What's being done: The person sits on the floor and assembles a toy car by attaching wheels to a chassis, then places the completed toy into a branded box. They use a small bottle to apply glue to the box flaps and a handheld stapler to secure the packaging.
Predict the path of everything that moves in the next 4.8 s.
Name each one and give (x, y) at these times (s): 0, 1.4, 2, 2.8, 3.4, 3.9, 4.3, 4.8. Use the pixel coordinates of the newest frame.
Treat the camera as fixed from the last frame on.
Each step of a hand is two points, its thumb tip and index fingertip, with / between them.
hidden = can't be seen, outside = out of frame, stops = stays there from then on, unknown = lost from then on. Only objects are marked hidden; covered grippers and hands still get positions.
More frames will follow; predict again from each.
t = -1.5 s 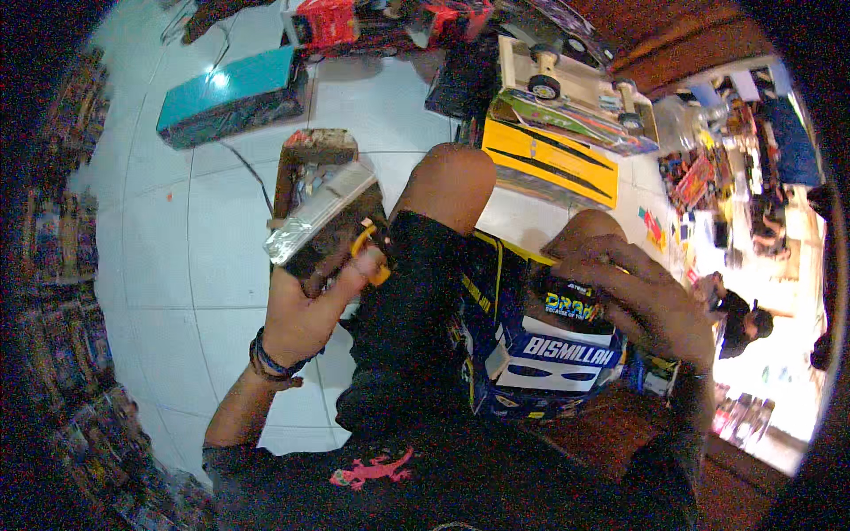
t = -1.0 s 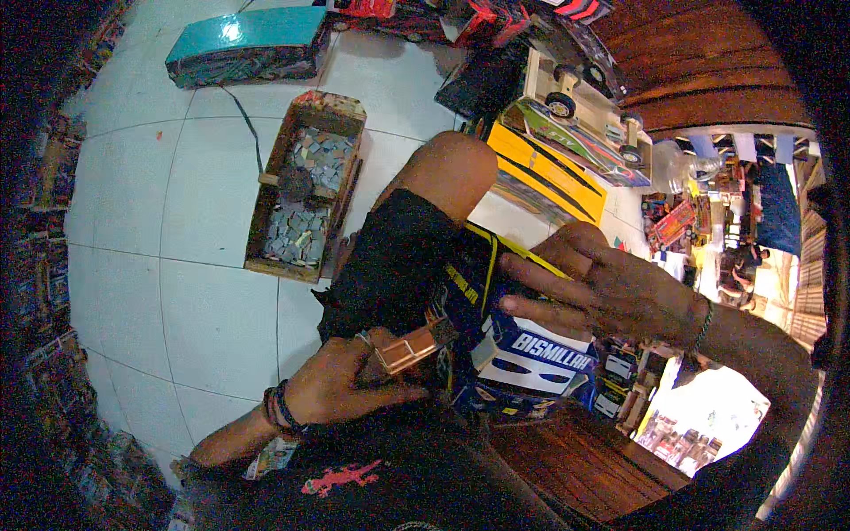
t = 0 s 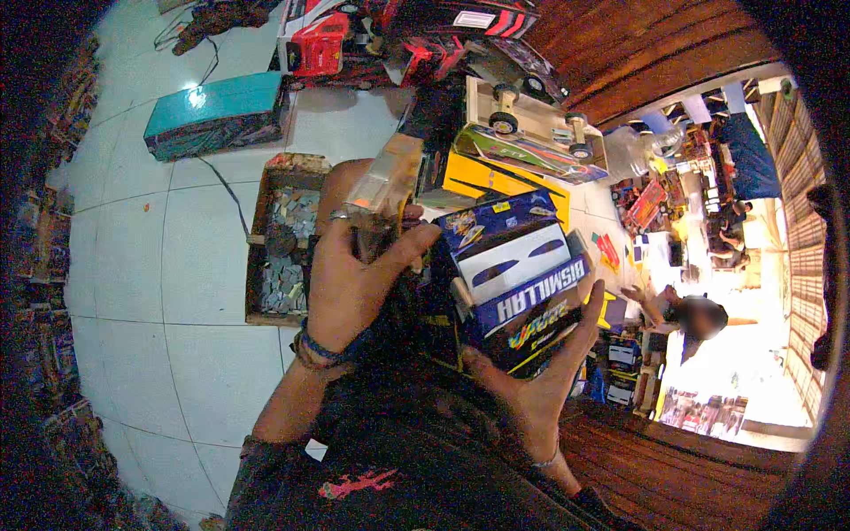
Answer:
blue and yellow toy bus with BISMILLAH visor: (511, 285) (447, 324) (429, 311) (434, 305) (436, 304) (441, 307) (441, 309) (443, 325)
metal staple gun: (382, 192) (376, 366) (382, 356) (388, 354) (394, 357) (405, 360) (404, 362) (277, 265)
left hand: (428, 232)/(398, 216) (398, 403)/(399, 378) (412, 401)/(424, 363) (415, 396)/(424, 368) (422, 396)/(424, 379) (437, 397)/(436, 377) (440, 395)/(436, 372) (298, 290)/(275, 267)
right hand: (471, 351)/(606, 281) (465, 277)/(482, 253) (475, 377)/(442, 304) (480, 368)/(445, 307) (482, 370)/(447, 310) (488, 372)/(454, 312) (488, 369)/(452, 308) (472, 322)/(471, 234)

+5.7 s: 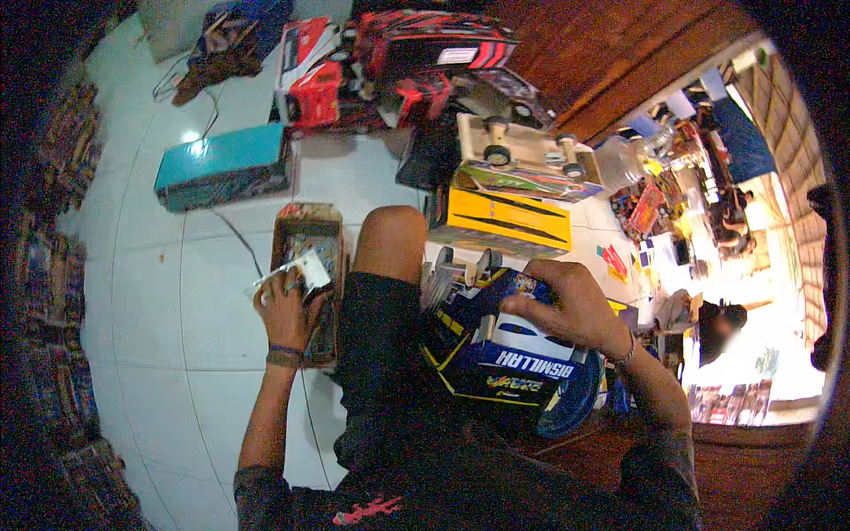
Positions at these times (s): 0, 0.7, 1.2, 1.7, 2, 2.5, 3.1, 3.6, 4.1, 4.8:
blue and yellow toy bus with BISMILLAH visor: (494, 342) (475, 286) (460, 268) (469, 215) (480, 219) (489, 233) (487, 227) (488, 238) (505, 238) (507, 241)
metal staple gun: (297, 275) (314, 268) stops
left hand: (318, 293)/(292, 268) (409, 298)/(451, 291) (449, 327)/(463, 316) (466, 202)/(465, 209) (456, 192)/(463, 202) (378, 306)/(374, 273) (379, 342)/(368, 322) (393, 341)/(377, 318) (422, 357)/(414, 342) (427, 354)/(421, 340)
right hand: (506, 311)/(529, 287) (568, 298)/(548, 305) (525, 365)/(502, 357) (496, 336)/(450, 333) (512, 341)/(458, 356) (539, 366)/(543, 334) (532, 359)/(535, 344) (532, 361)/(544, 343) (546, 356)/(552, 344) (549, 351)/(552, 342)

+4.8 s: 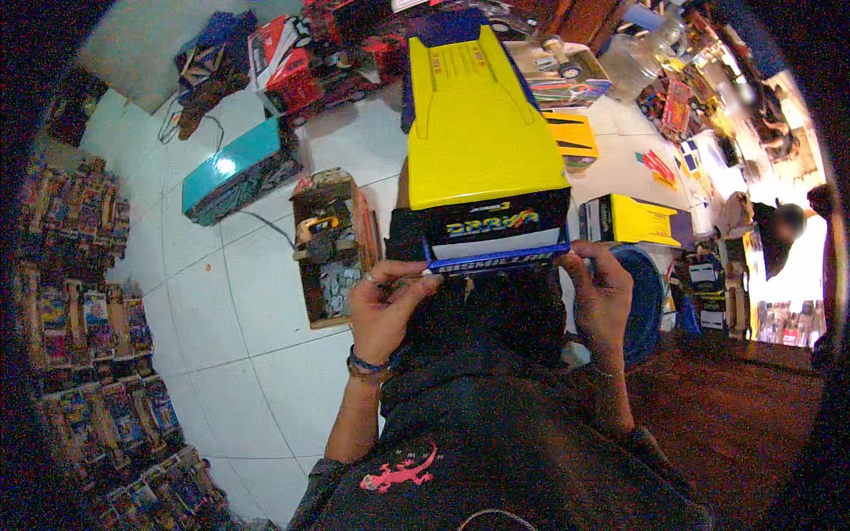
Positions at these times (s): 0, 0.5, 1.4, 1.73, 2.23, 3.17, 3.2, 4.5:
blue and yellow toy bus with BISMILLAH visor: (481, 146) (476, 153) (431, 156) (422, 147) (397, 152) (433, 168) (431, 167) (421, 163)
left hand: (429, 282)/(419, 268) (406, 279)/(403, 262) (374, 270)/(367, 257) (370, 273)/(358, 266) (297, 255)/(312, 248) (341, 244)/(387, 238) (346, 246)/(385, 239) (351, 245)/(382, 240)
right hand: (564, 259)/(567, 248) (562, 263)/(562, 243) (564, 289)/(560, 295) (524, 352)/(525, 356) (534, 348)/(541, 350) (674, 244)/(656, 237) (676, 244)/(658, 234) (643, 257)/(631, 251)

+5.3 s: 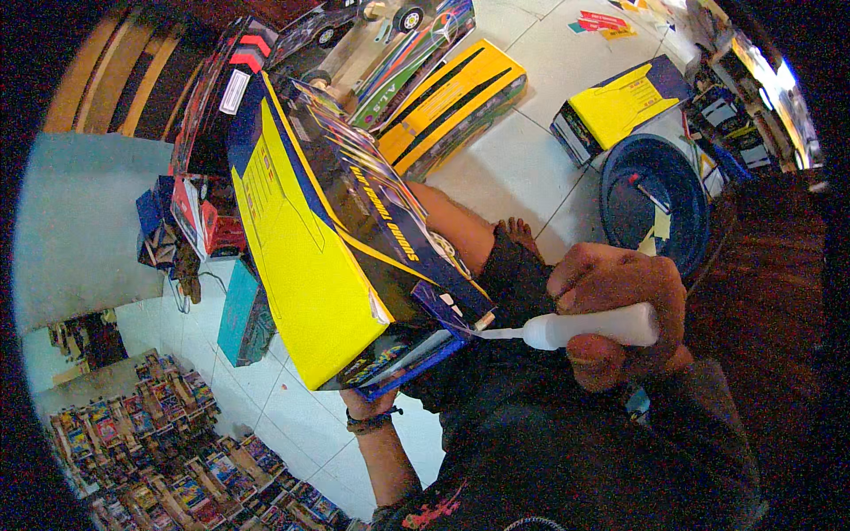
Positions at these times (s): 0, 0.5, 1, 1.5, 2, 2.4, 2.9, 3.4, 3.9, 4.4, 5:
blue and yellow toy bus with BISMILLAH visor: (343, 242) (338, 245) (337, 246) (337, 246) (336, 247) (337, 248) (339, 245) (346, 241) (358, 237) (336, 222) (330, 264)
small white glue bottle: (591, 328) (605, 316) (596, 317) (601, 324) (615, 326) (609, 325) (607, 322) (605, 317) (627, 346) (238, 344) (242, 308)
left hand: (328, 371)/(358, 331) (322, 369)/(355, 328) (322, 374)/(354, 331) (326, 370)/(357, 327) (328, 370)/(357, 328) (323, 370)/(354, 329) (326, 377)/(355, 328) (338, 362)/(359, 326) (353, 354)/(370, 318) (373, 346)/(372, 295) (419, 368)/(414, 350)
right hand: (552, 373)/(568, 320) (567, 343)/(588, 288) (575, 333)/(605, 289) (558, 333)/(581, 297) (577, 349)/(592, 309) (575, 347)/(592, 308) (577, 336)/(605, 294) (584, 321)/(613, 287) (565, 350)/(585, 287) (228, 355)/(235, 318) (242, 327)/(235, 293)

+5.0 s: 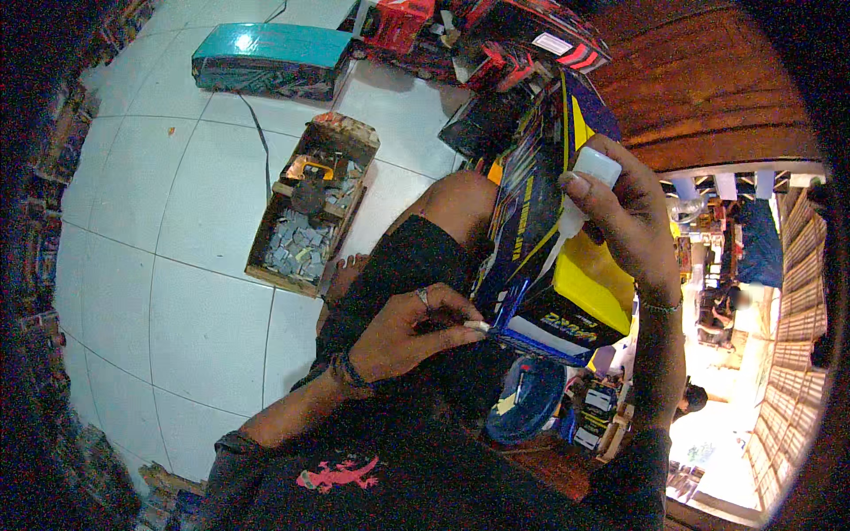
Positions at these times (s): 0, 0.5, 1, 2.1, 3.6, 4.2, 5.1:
blue and yellow toy bus with BISMILLAH visor: (551, 232) (545, 230) (542, 231) (531, 238) (526, 244) (525, 245) (538, 265)
small white glue bottle: (584, 190) (587, 201) (590, 195) (550, 210) (542, 215) (546, 218) (531, 219)
right hand: (564, 183)/(560, 155) (561, 197)/(567, 170) (561, 197)/(564, 168) (523, 221)/(531, 193) (514, 223)/(527, 205) (516, 222)/(536, 213) (502, 232)/(508, 202)

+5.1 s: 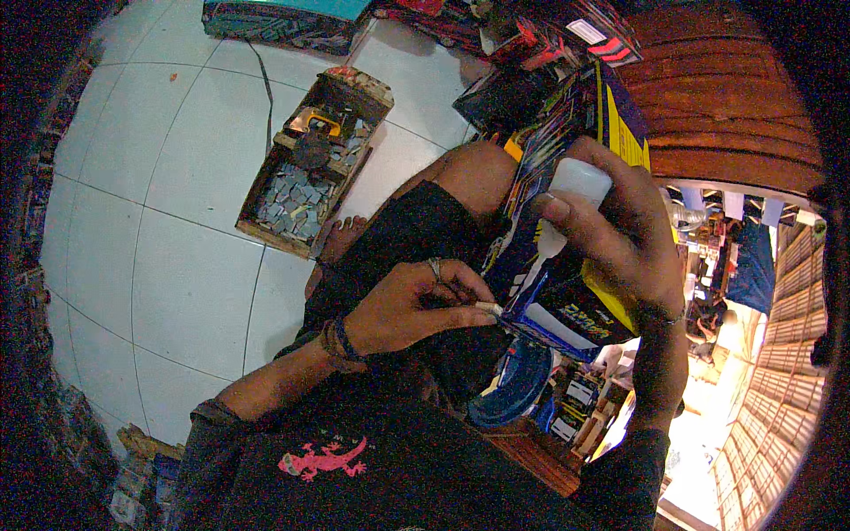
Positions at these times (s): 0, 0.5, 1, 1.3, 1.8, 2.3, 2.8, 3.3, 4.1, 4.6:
blue and yellow toy bus with BISMILLAH visor: (558, 252) (559, 256) (560, 260) (563, 258) (588, 216) (560, 216) (559, 240) (551, 179) (660, 288) (601, 282)
small white glue bottle: (570, 203) (560, 209) (559, 216) (575, 215) (705, 258) (580, 344) (568, 350) (539, 374) (528, 400) (460, 407)
left hand: (481, 320)/(488, 305) (481, 325)/(487, 307) (480, 327)/(488, 309) (479, 323)/(484, 310) (492, 177)/(495, 177) (600, 140)/(577, 163) (600, 196)/(572, 193) (602, 112)/(590, 116) (693, 262)/(682, 271) (623, 268)/(612, 274)
right hand: (539, 212)/(545, 180) (531, 217)/(537, 192) (530, 223)/(534, 193) (548, 214)/(541, 182) (717, 254)/(706, 237) (591, 349)/(587, 341) (576, 356)/(571, 349) (543, 373)/(540, 369) (532, 399)/(530, 391) (461, 401)/(460, 401)

